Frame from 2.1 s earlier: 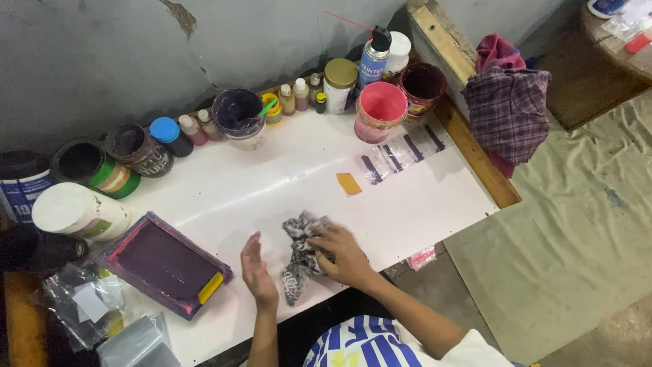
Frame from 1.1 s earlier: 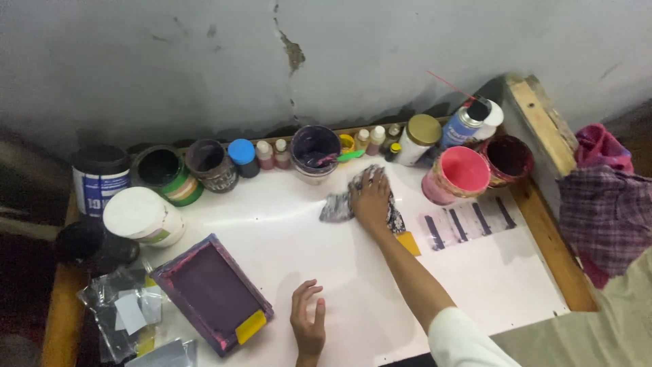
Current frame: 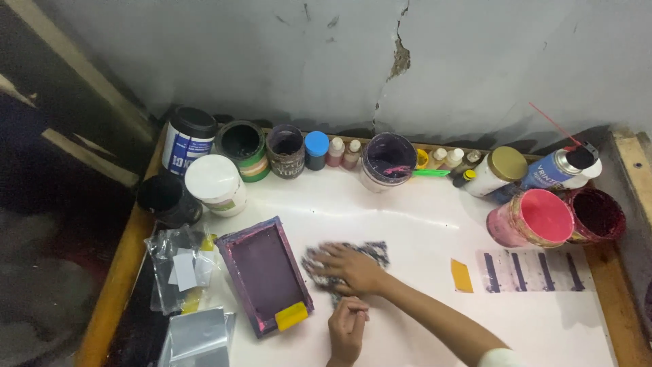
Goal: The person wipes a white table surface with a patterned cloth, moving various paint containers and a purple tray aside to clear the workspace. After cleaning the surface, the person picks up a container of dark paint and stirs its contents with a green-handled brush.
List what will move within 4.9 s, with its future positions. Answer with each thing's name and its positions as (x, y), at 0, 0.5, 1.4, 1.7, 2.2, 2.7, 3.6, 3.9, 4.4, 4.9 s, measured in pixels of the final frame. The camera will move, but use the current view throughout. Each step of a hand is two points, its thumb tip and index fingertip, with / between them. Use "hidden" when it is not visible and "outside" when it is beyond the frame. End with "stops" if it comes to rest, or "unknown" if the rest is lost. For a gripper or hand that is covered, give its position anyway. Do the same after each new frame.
black-and-white patterned cloth: (344, 265) (327, 220) (422, 272) (429, 265) (417, 223) (442, 215) (421, 221) (376, 237) (343, 237) (359, 237)
left hand: (360, 310)/(367, 309) (364, 312)/(372, 311) (371, 296)/(376, 293) (374, 265)/(374, 259) (374, 265)/(376, 260) (375, 267)/(378, 262) (372, 263)/(375, 259) (364, 262)/(367, 258) (358, 261)/(361, 254) (361, 262)/(366, 256)
right hand: (324, 283)/(306, 265) (299, 212)/(297, 192) (398, 254)/(406, 232) (411, 246)/(417, 223) (398, 208)/(407, 187) (432, 201)/(443, 185) (407, 203)/(420, 189) (350, 229)/(354, 205) (319, 240)/(304, 226) (335, 234)/(329, 213)

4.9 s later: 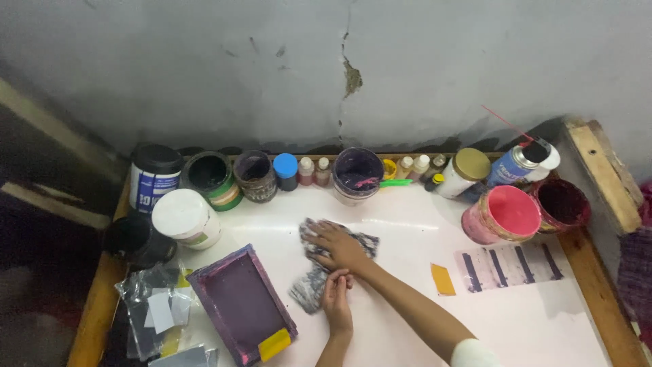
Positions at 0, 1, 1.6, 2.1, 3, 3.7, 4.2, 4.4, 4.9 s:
black-and-white patterned cloth: (331, 257) (424, 319) outside (505, 342) stops
tub of dark purple paint: (358, 174) (358, 174) (358, 174) (358, 174) (358, 179) (366, 240) (371, 239) (375, 242) (367, 243)
green-handled brush: (382, 183) (382, 183) (382, 183) (382, 183) (382, 183) (382, 183) (387, 276) (381, 280) (401, 265)
left hand: (341, 279)/(346, 273) (350, 281)/(350, 273) (354, 283)/(356, 273) (350, 280)/(350, 270) (378, 195)/(337, 179) (378, 256)/(341, 223) (379, 253)/(341, 225) (377, 254)/(361, 235) (379, 261)/(337, 225)
right hand: (311, 255)/(303, 234) (383, 295)/(386, 270) (443, 351)/(434, 318) (376, 297)/(382, 269) (369, 213)/(373, 202) (380, 260)/(380, 242) (380, 288)/(381, 275) (375, 293)/(376, 279) (401, 277)/(398, 263)

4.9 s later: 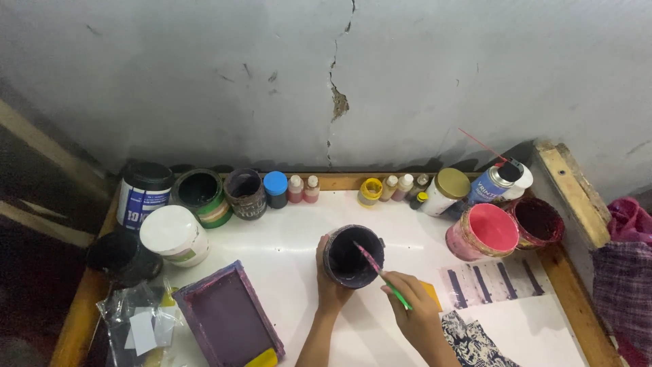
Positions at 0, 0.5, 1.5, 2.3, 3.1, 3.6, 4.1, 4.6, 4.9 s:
green-handled brush: (383, 275) (361, 292) (383, 279) (383, 279) (403, 276) (417, 276) (415, 283) (394, 283) (388, 268)
left hand: (364, 274)/(323, 239) (363, 276)/(327, 242) (366, 279)/(337, 251) stops
right hand: (384, 288)/(382, 275) (361, 309)/(357, 293) (382, 298)/(376, 282) (385, 289)/(382, 281) (410, 287)/(405, 279) (426, 291)/(420, 281) (426, 293)/(419, 285) (403, 292)/(397, 284) (390, 274)/(390, 265)

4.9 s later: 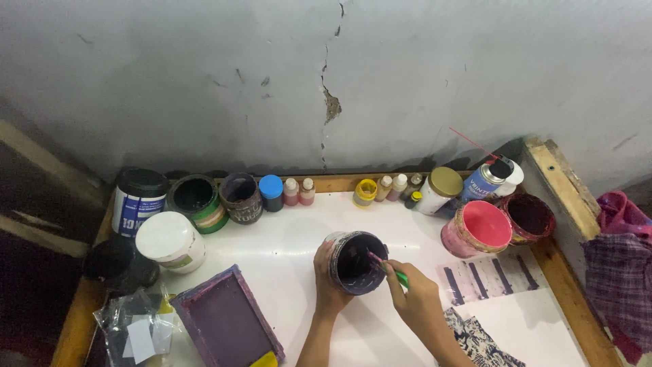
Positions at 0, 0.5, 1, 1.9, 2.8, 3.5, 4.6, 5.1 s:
tub of dark purple paint: (357, 262) (363, 266) (358, 265) (359, 265) (364, 263) (366, 266) stops
green-handled brush: (385, 266) (370, 271) (391, 261) (377, 277) (385, 276) (369, 295) (387, 288) (382, 280)
left hand: (364, 278)/(330, 250) (367, 280)/(337, 254) (365, 281)/(330, 249) (369, 282)/(331, 247) (371, 281)/(338, 244) (365, 275)/(343, 245) stops
right hand: (387, 272)/(387, 264) (368, 274)/(365, 265) (397, 259)/(392, 256) (379, 296)/(370, 280) (394, 291)/(388, 278) (382, 313)/(367, 308) (389, 304)/(387, 291) (391, 300)/(378, 290)

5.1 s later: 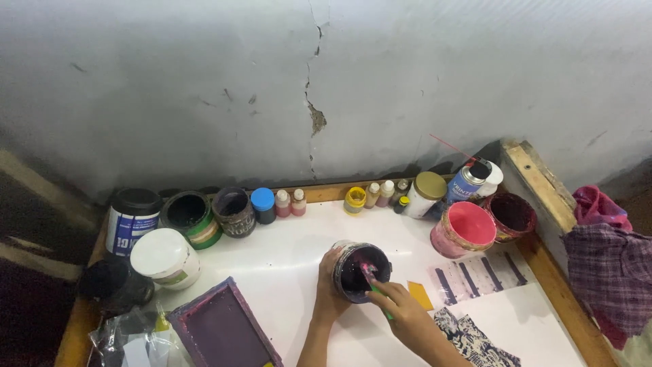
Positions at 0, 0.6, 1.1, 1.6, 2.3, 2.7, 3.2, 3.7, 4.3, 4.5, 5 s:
right hand: (384, 304)/(370, 294) (377, 306)/(373, 294) (382, 290)/(379, 278) (382, 292)/(378, 280) (372, 295)/(364, 285) (377, 309)/(360, 305) (381, 303)/(375, 293) (384, 292)/(381, 279) (375, 297)/(373, 289) stops

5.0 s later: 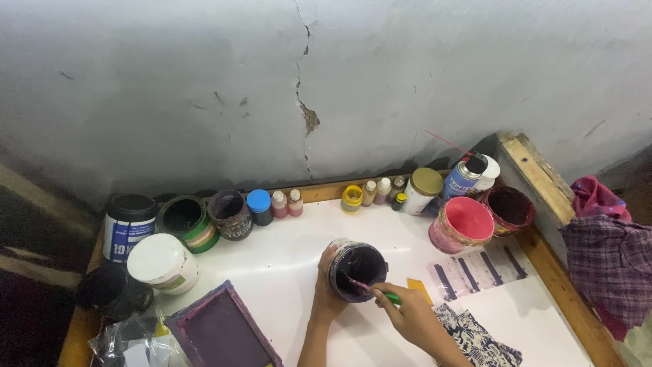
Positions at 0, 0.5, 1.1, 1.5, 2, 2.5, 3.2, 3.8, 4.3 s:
tub of dark purple paint: (357, 270) (356, 270) (355, 270) (353, 269) (347, 264) (346, 262) (343, 259) stops
green-handled brush: (373, 291) (382, 288) (386, 289) (377, 295) (364, 286) (369, 282) (385, 279) stops
left hand: (362, 284)/(333, 252) (360, 286)/(331, 251) (361, 285)/(330, 251) (362, 282)/(327, 249) (350, 271)/(323, 255) (359, 274)/(319, 255) (366, 282)/(321, 249) (360, 283)/(321, 252) (361, 283)/(323, 251)
right hand: (377, 295)/(371, 290) (393, 284)/(384, 286) (399, 287)/(388, 287) (390, 295)/(380, 292) (384, 295)/(376, 287) (395, 297)/(385, 288) (414, 299)/(403, 289) (414, 305)/(406, 292) (413, 306)/(406, 293)

